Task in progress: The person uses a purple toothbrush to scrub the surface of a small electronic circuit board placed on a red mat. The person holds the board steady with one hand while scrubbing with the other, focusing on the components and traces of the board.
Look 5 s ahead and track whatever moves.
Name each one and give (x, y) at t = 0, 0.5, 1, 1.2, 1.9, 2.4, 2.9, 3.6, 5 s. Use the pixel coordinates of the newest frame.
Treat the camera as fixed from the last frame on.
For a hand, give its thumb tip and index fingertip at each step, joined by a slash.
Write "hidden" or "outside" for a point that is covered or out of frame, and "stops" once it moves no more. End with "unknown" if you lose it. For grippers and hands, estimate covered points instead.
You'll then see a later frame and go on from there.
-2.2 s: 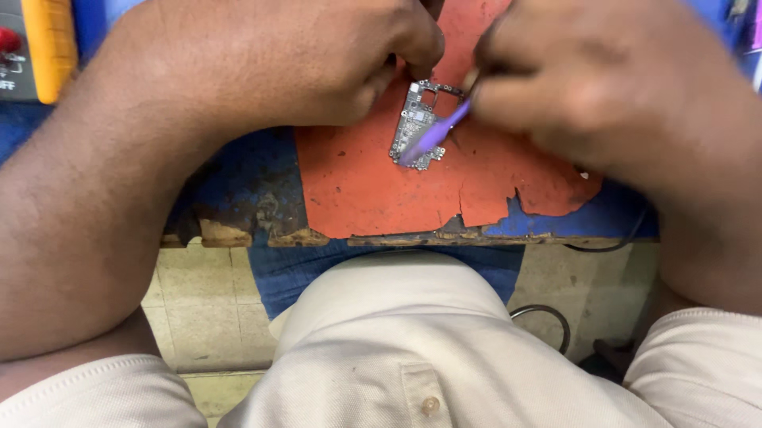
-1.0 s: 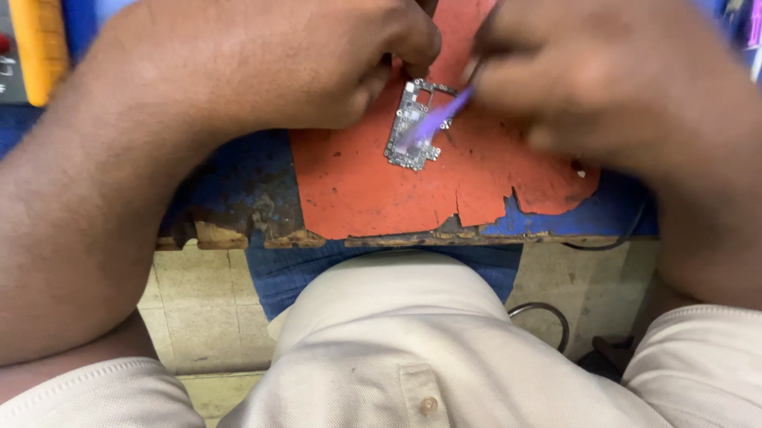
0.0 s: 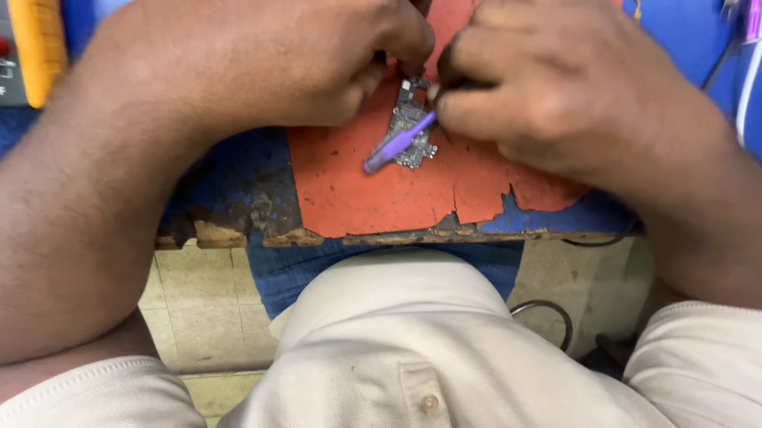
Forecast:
purple toothbrush: (404, 140) (440, 69) (404, 134) (421, 93) (405, 141) (446, 89) (409, 147) (411, 149) (450, 90)
left hand: (368, 79)/(415, 65) (366, 75)/(400, 60) (365, 78)/(407, 62) (361, 78)/(404, 61) (362, 85)/(405, 66) (359, 73)/(390, 61) (365, 80)/(405, 63) (368, 83)/(404, 68) (355, 77)/(382, 64)
right hand: (491, 106)/(472, 96) (503, 84)/(477, 74) (503, 96)/(481, 88) (512, 77)/(497, 67) (488, 103)/(474, 98) (531, 80)/(484, 72) (499, 115)/(482, 104) (497, 118)/(485, 111) (517, 74)/(487, 69)

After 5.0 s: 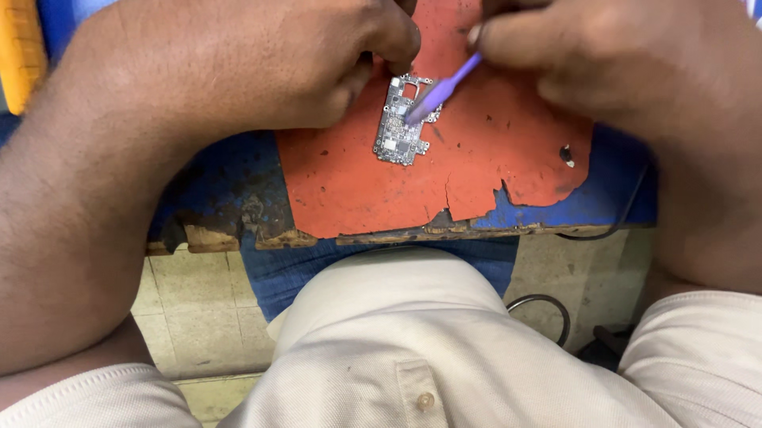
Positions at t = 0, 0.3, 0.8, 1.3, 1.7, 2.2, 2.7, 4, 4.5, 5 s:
purple toothbrush: (443, 89) (434, 103) (413, 137) (441, 92) (418, 129) (444, 98) (410, 145) (405, 94) (435, 72) (418, 82)
left hand: (347, 78)/(374, 65) (348, 77)/(376, 67) (348, 79)/(389, 68) (348, 79)/(381, 67) (349, 83)/(381, 71) (350, 77)/(378, 65) (354, 83)/(394, 67) (360, 79)/(390, 63) stops
right hand: (510, 72)/(479, 68) (498, 104)/(478, 96) (499, 102)/(473, 89) (511, 86)/(485, 78) (510, 106)/(488, 91) (503, 97)/(487, 90) (493, 109)/(480, 97) (492, 55)/(481, 62) (516, 62)/(496, 63) (519, 67)/(504, 65)

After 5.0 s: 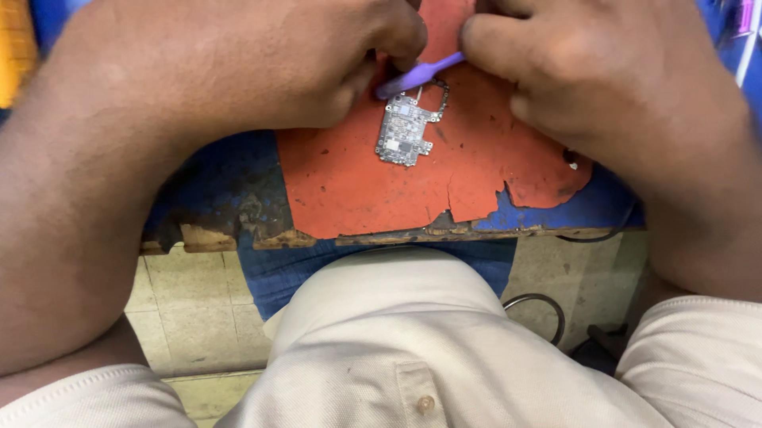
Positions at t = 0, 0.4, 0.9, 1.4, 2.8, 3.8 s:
purple toothbrush: (421, 74) (419, 75) (434, 79) (402, 142) (405, 143) (417, 109)
left hand: (357, 71)/(387, 53) (352, 67)/(383, 53) (360, 70)/(394, 54) (360, 75)/(400, 56) (356, 72)/(395, 55) (376, 70)/(387, 53)
right hand: (528, 59)/(511, 58) (537, 69)/(505, 57) (505, 73)/(502, 69) (490, 111)/(481, 93) (491, 115)/(487, 97) (525, 139)/(511, 105)

